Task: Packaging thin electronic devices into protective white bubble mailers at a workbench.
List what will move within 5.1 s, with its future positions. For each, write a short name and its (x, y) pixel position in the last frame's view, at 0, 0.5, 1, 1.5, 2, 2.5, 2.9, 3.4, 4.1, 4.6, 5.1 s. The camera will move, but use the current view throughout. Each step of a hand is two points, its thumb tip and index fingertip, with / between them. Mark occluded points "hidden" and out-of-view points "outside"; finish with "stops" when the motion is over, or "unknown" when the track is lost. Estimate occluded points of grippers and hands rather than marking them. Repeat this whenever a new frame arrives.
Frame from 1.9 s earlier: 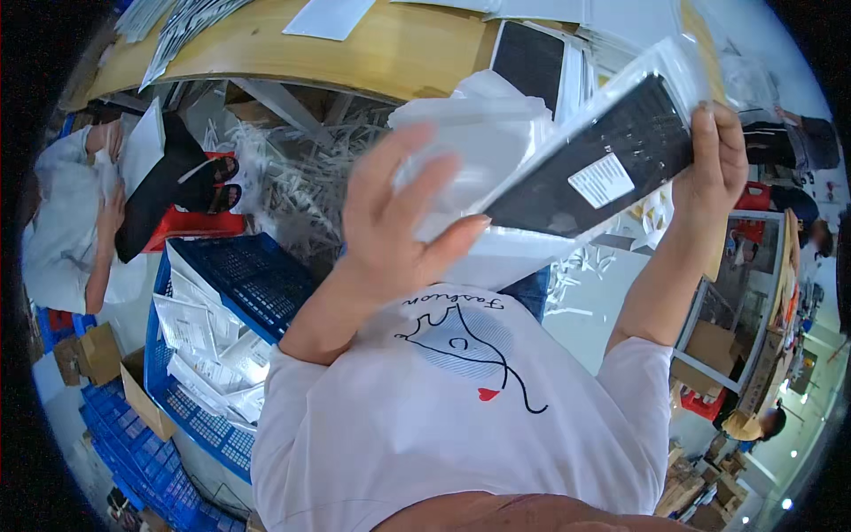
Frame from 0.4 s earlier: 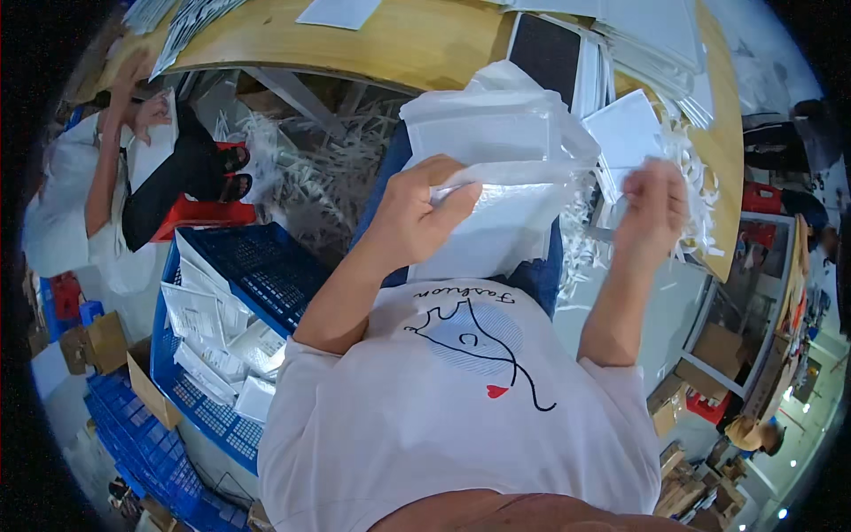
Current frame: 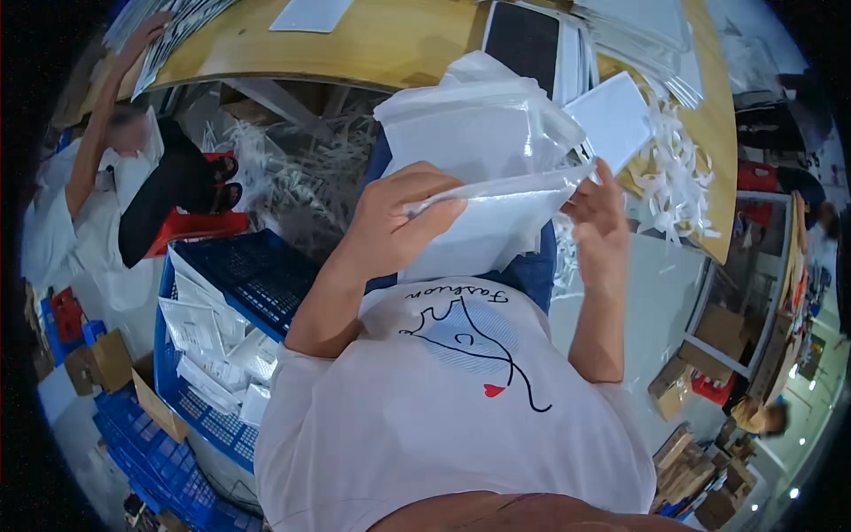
white bubble mailer: (485, 226) (478, 226) (341, 269) hidden hidden hidden hidden hidden hidden hidden hidden
white bubble mailer: (463, 140) (463, 140) (463, 140) (463, 140) (492, 193) (493, 229) (479, 218) (459, 217) (479, 214) stops
thin device in plastic sleeve: (609, 122) (609, 122) (609, 122) (687, 125) (621, 111) (605, 154) (509, 177) hidden hidden hidden hidden
left hand: (449, 212)/(456, 194) (422, 217)/(441, 204) (248, 291)/(241, 272) (291, 220)/(289, 202) (465, 161)/(475, 146) (470, 198)/(478, 166) (429, 172)/(451, 181) (430, 183)/(447, 189) (463, 191)/(467, 179) (443, 203)/(452, 184) (434, 211)/(446, 195)
right hand: (574, 218)/(594, 164) (557, 201)/(554, 181) (596, 177)/(608, 148) (717, 173)/(730, 166) (726, 162)/(733, 146) (706, 151)/(702, 124) (596, 187)/(618, 148) (476, 234)/(479, 199) (625, 145)/(618, 144) (549, 210)/(552, 176) (566, 188)/(556, 178)

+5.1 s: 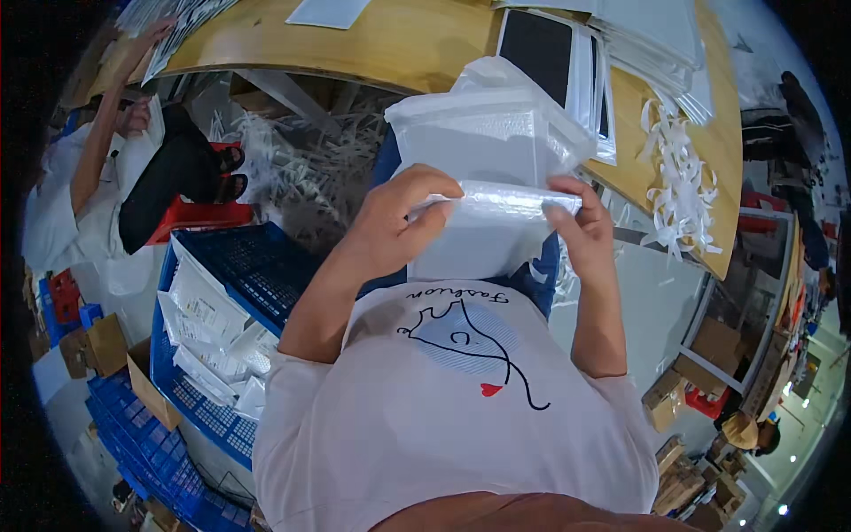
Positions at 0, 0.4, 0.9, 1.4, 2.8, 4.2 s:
white bubble mailer: (485, 226) (448, 286) hidden hidden hidden hidden
white bubble mailer: (468, 144) (468, 144) (468, 144) (489, 192) (488, 186) (477, 185)
stack of white bubble mailers: (492, 130) (492, 130) (492, 130) (492, 130) (513, 163) (472, 112)
left hand: (439, 215)/(452, 199) (346, 295)/(347, 285) (160, 318)/(146, 308) (469, 158)/(467, 136) (457, 179)/(455, 160) (460, 149)/(460, 124)
right hand: (571, 196)/(560, 186) (606, 95)/(609, 85) (587, 124)/(590, 96) (598, 157)/(596, 127) (539, 196)/(540, 176) (754, 152)/(762, 153)

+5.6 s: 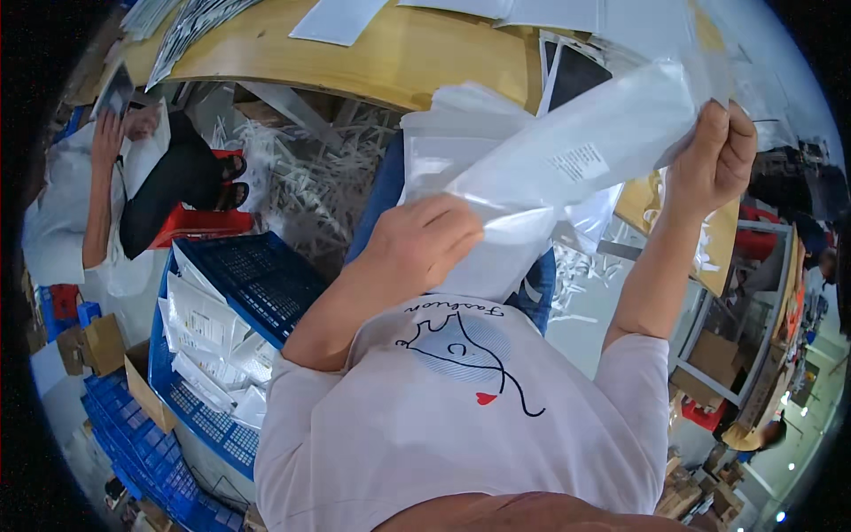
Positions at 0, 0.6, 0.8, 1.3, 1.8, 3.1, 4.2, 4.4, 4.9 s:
white bubble mailer: (495, 246) (476, 265) (479, 258) (463, 232) (475, 241) (480, 248) hidden hidden hidden
white bubble mailer: (455, 149) (455, 149) (455, 149) (455, 149) (455, 149) (455, 149) (455, 149) (478, 211) (500, 216)
stack of white bubble mailers: (468, 133) (468, 133) (468, 133) (468, 133) (468, 133) (468, 133) (468, 133) (489, 182) (482, 153)
thin device in plastic sleeve: (582, 149) (548, 213) (537, 225) hidden hidden hidden hidden hidden hidden
thin device in plastic sleeve: (593, 215) (593, 215) (593, 215) (593, 215) (593, 215) (593, 215) (596, 168) (594, 178) (611, 152)
left hand: (469, 235)/(471, 229) (414, 205)/(432, 206) (424, 204)/(454, 209) (406, 192)/(431, 196) (448, 229)/(449, 215) (425, 245)/(430, 235) (371, 205)/(349, 174) (426, 195)/(407, 160) (474, 167)/(474, 146)
right hand: (714, 108)/(716, 100) (646, 199)/(656, 191) (614, 197)/(624, 185) (462, 256)/(467, 227) (462, 227)/(462, 205) (558, 211)/(549, 203) (563, 237)/(580, 196) (583, 244)/(604, 208) (595, 226)/(597, 205)

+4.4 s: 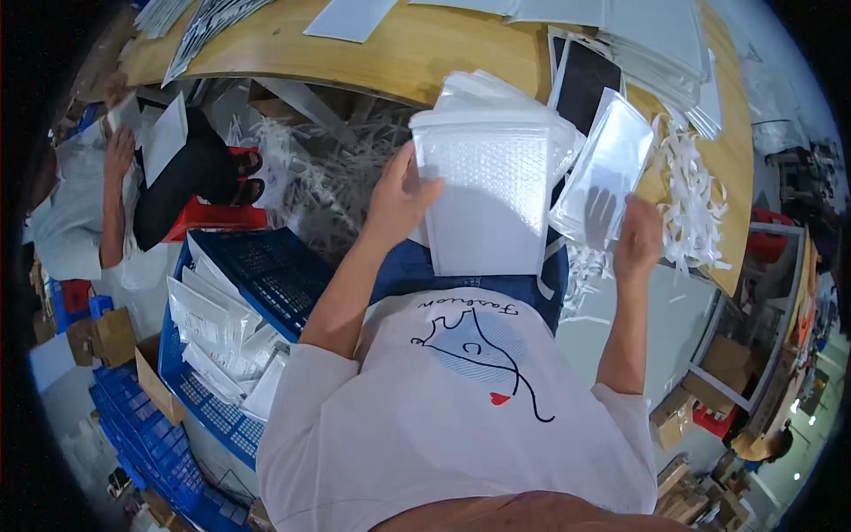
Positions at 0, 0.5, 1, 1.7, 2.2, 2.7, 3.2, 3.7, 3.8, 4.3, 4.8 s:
white bubble mailer: (484, 193) (504, 194) (501, 197) (531, 240) (524, 235) (502, 261) (478, 231) (480, 246) (488, 249) (503, 226) (503, 236)
stack of white bubble mailers: (495, 166) (486, 136) stops
thin device in plastic sleeve: (602, 170) (618, 143) (620, 135) (635, 157) (645, 142) (608, 220) hidden hidden hidden hidden hidden
left hand: (437, 187)/(419, 154) (484, 159)/(483, 139) (487, 153)/(484, 146) (505, 192)/(509, 188) (499, 214)/(512, 206) (481, 187)/(480, 174) (452, 186)/(461, 198) (478, 214)/(483, 200) (489, 221)/(494, 206) (468, 213)/(477, 199) (440, 232)/(460, 220)
right hand: (593, 238)/(614, 201) (605, 220)/(606, 198) (614, 197)/(617, 166) (742, 168)/(740, 160) (749, 152)/(747, 142) (693, 206)/(688, 180) (511, 238)/(517, 208) (507, 218)/(509, 193) (488, 217)/(487, 197) (606, 222)/(620, 185) (595, 212)/(595, 197)

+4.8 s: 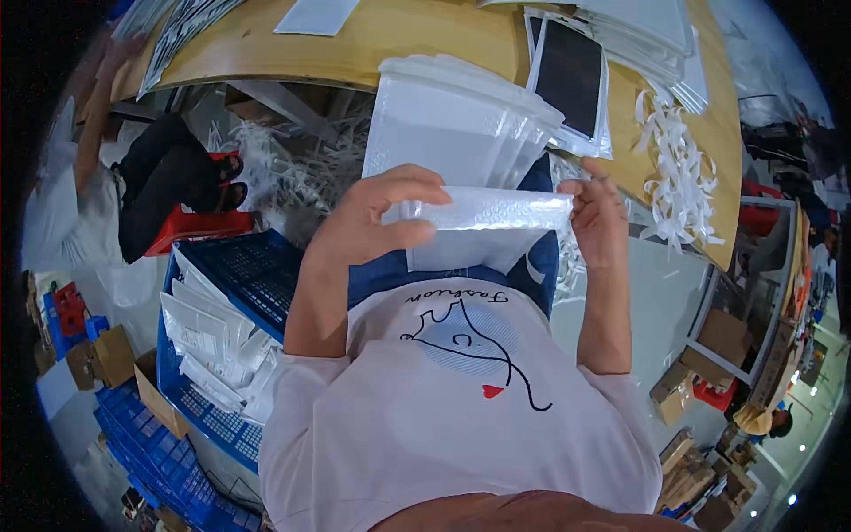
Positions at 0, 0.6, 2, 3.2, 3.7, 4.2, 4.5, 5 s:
white bubble mailer: (481, 223) (471, 268) hidden hidden hidden hidden hidden hidden
white bubble mailer: (428, 133) (428, 133) (489, 186) (471, 209) (467, 215) (486, 215) (484, 207) (475, 222)
stack of white bubble mailers: (459, 130) (454, 148) (508, 121) stops
thin device in plastic sleeve: (568, 77) (568, 77) (684, 106) (467, 184) hidden hidden hidden hidden
white adhesive backing strip: hidden hidden hidden (479, 149) (465, 168) (649, 160) (675, 199) hidden
left hand: (421, 223)/(441, 208) (385, 272)/(396, 257) (470, 157)/(470, 138) (405, 167)/(425, 181) (447, 201)/(451, 196) (446, 195)/(445, 184) (438, 193)/(439, 183) (420, 214)/(435, 201)
right hand: (582, 191)/(582, 176) (564, 138)/(558, 134) (753, 163)/(754, 155) (592, 212)/(608, 188) (483, 221)/(480, 192) (661, 163)/(653, 158) (677, 189)/(678, 177) (548, 210)/(549, 182)

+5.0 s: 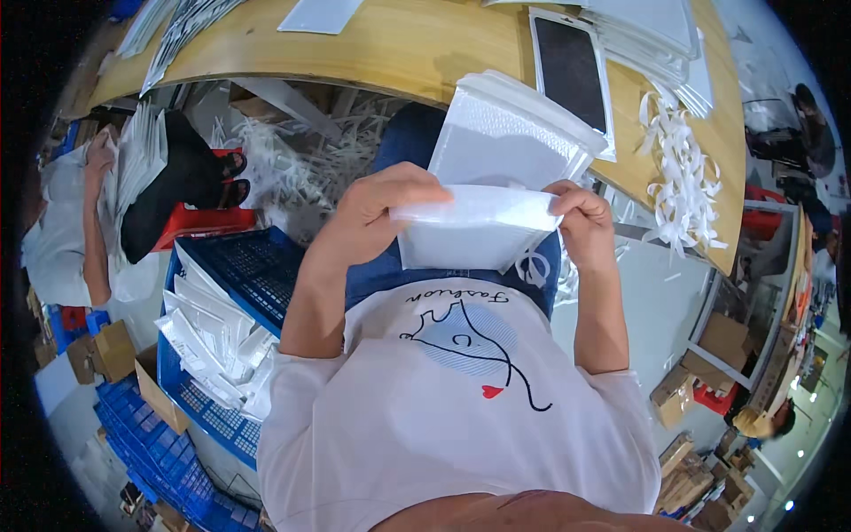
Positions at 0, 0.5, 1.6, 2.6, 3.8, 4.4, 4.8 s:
white bubble mailer: (512, 140) (512, 140) (509, 189) (476, 232) (454, 228) (463, 225) (481, 213)
thin device in plastic sleeve: (570, 77) (570, 77) (690, 104) (538, 180) hidden hidden hidden
white adhesive backing strip: hidden hidden hidden hidden (444, 175) (454, 186) (670, 170)
left hand: (421, 215)/(436, 203) (417, 217)/(422, 196) (508, 156)/(514, 143) (424, 178)/(430, 164) (450, 202)/(453, 186) (474, 208)/(476, 188) (452, 194)/(454, 183)
right hand: (549, 213)/(550, 185) (593, 175)/(591, 161) (769, 140)/(766, 138) (670, 172)/(673, 166) (456, 205)/(448, 182) (463, 210)/(463, 185) (682, 172)/(680, 167)

